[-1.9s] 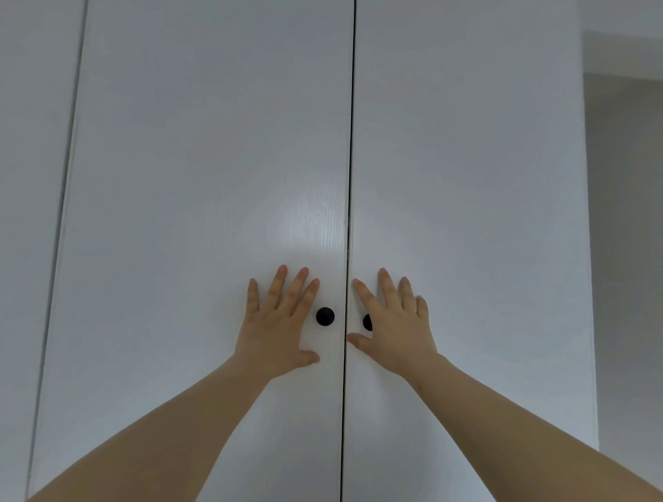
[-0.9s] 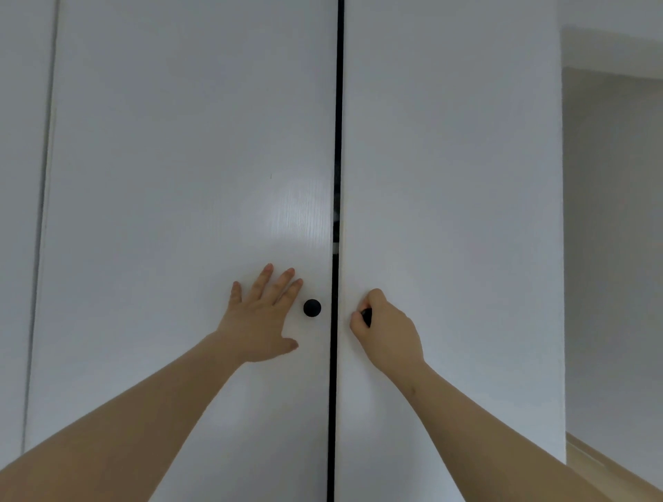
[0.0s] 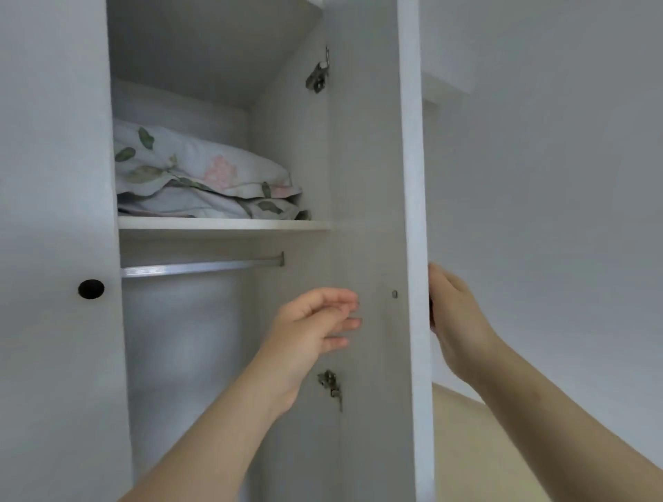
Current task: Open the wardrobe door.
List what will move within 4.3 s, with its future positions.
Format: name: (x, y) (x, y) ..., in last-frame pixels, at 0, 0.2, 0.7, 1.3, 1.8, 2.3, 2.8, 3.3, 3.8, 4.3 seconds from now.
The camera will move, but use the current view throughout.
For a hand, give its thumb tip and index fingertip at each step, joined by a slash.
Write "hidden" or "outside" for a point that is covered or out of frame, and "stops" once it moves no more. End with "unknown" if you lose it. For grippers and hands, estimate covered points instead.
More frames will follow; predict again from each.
white wardrobe door with black knob: (381, 248) (421, 256) (445, 258) (351, 241) stops
white wardrobe door with black knob: (57, 248) (57, 248) (57, 248) (57, 248) (57, 248) (57, 248) outside outside outside hidden
left hand: (346, 310)/(361, 302) (421, 312)/(435, 305) (465, 328)/(483, 326) (252, 312)/(267, 304) (101, 306)/(101, 282) (109, 326)/(109, 298) (87, 296)/(101, 284) outside/(9, 229) outside unknown
right hand: (411, 275)/(405, 289) (468, 282)/(457, 288) (538, 283)/(543, 279) (307, 298)/(308, 304) (194, 319)/(187, 324) (183, 335)/(179, 345) (184, 334)/(174, 341) (79, 361)/(16, 340) outside unknown

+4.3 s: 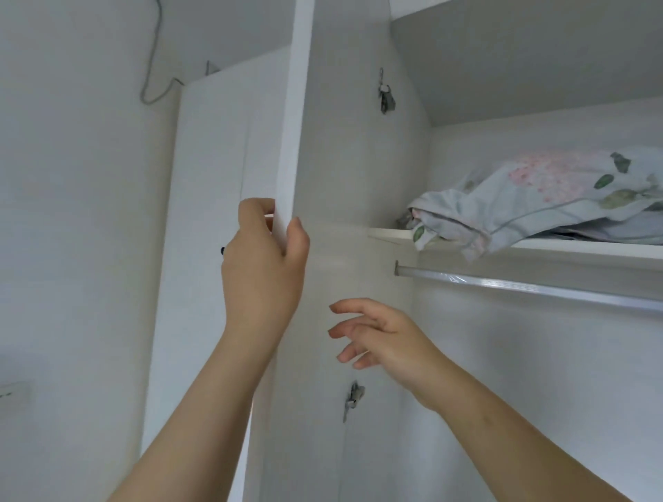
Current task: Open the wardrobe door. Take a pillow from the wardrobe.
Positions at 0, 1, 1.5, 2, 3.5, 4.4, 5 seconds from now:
white wardrobe door with black knob: (321, 248) (440, 143) stops
pale blue floral pillow: (580, 194) (580, 194) (580, 194) (580, 194) (558, 193) (563, 202) (570, 202)
left hand: (290, 216)/(276, 205) (303, 227)/(304, 209) (525, 252)/(528, 241) (582, 217)/(586, 201) (533, 185)/(512, 162) (536, 210)/(527, 215) (544, 196)/(530, 203)
right hand: (344, 325)/(326, 310) (350, 279)/(339, 277) (577, 266)/(564, 266) (660, 235)/(654, 240) (620, 199)/(620, 189) (605, 182)/(614, 152) (622, 177)/(613, 183)

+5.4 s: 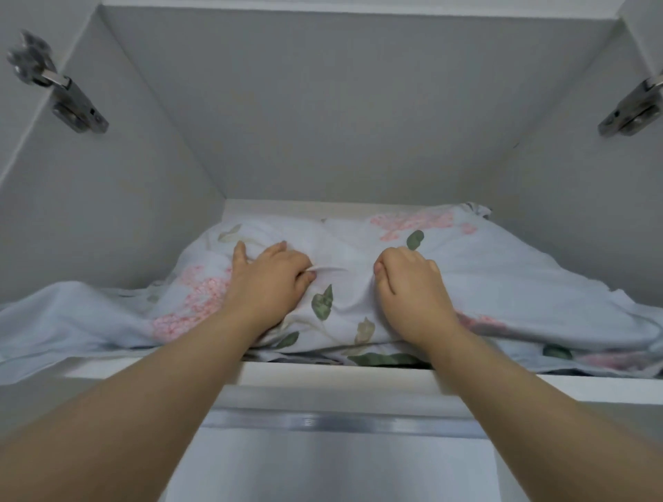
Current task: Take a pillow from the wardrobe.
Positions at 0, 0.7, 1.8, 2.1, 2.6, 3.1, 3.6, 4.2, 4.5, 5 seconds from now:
pale blue floral pillow: (347, 282) (346, 249) (315, 255) (381, 354) hidden hidden hidden hidden hidden hidden
left hand: (316, 266)/(309, 272) (309, 305)/(301, 244) (221, 236)/(204, 262) (232, 295)/(186, 341) unknown
right hand: (380, 257)/(378, 271) (396, 249)/(393, 264) (450, 197)/(465, 249) (568, 282)/(614, 378) unknown

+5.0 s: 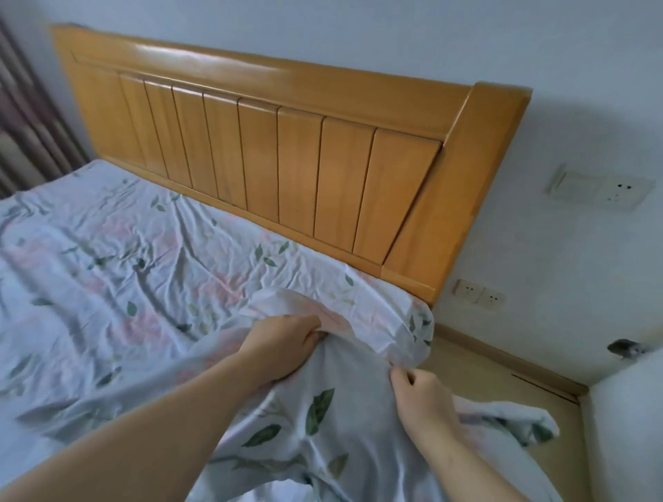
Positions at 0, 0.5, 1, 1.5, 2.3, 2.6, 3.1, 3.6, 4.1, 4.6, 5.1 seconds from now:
pale blue floral pillow: (326, 409) (289, 307) (276, 231) (255, 237) (259, 271) (263, 272) (251, 284) stops
left hand: (323, 323)/(321, 327) (282, 245)/(278, 254) (259, 187)/(253, 196) (234, 226)/(224, 213) (274, 292)/(257, 283) (285, 297)/(273, 289) (299, 287)/(294, 291) (296, 294)/(296, 296) (300, 313)/(302, 316) (354, 315)/(364, 314) outside
right hand: (395, 359)/(392, 393) (348, 261)/(350, 281) (312, 202)/(309, 218) (263, 212)/(264, 218) (299, 267)/(308, 257) (326, 267)/(323, 263) (334, 278)/(335, 279) (340, 294)/(338, 299) (357, 306)/(351, 314) (431, 314)/(419, 318) unknown

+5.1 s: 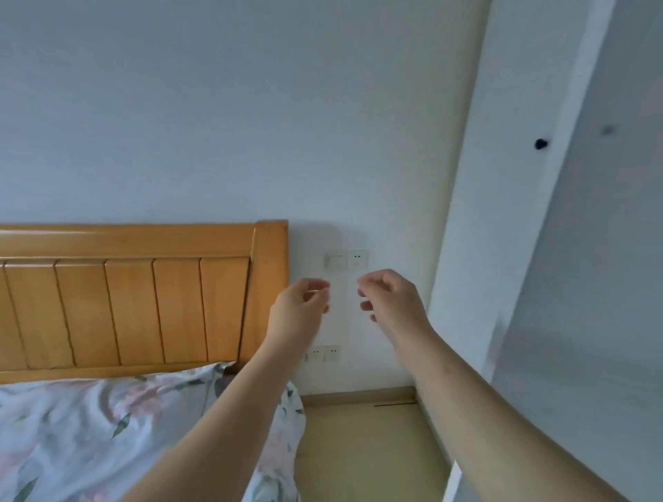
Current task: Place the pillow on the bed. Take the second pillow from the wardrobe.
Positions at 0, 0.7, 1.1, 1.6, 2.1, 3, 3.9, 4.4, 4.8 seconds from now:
left hand: (323, 284)/(330, 281) outside unknown
right hand: (362, 276)/(354, 279) outside unknown

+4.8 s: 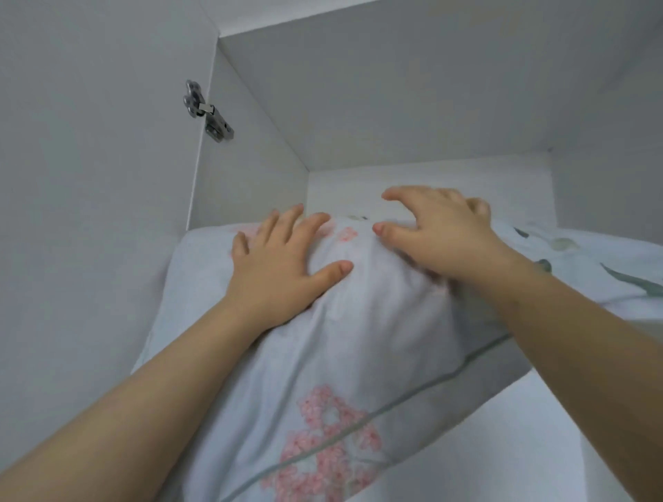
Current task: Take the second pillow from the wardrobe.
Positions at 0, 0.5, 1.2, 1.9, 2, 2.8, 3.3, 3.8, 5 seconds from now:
white wardrobe door with black knob: (83, 228) (83, 228) (83, 228) (83, 228) (83, 228) (83, 228) (83, 228) (83, 228) outside
pale blue floral pillow: (388, 321) (394, 313) (380, 308) outside outside hidden hidden hidden hidden
left hand: (352, 263)/(329, 218) (350, 316)/(324, 238) (306, 307)/(303, 314) outside outside outside unknown
right hand: (376, 219)/(379, 196) (372, 253)/(402, 283) (333, 305)/(353, 298) outside outside unknown

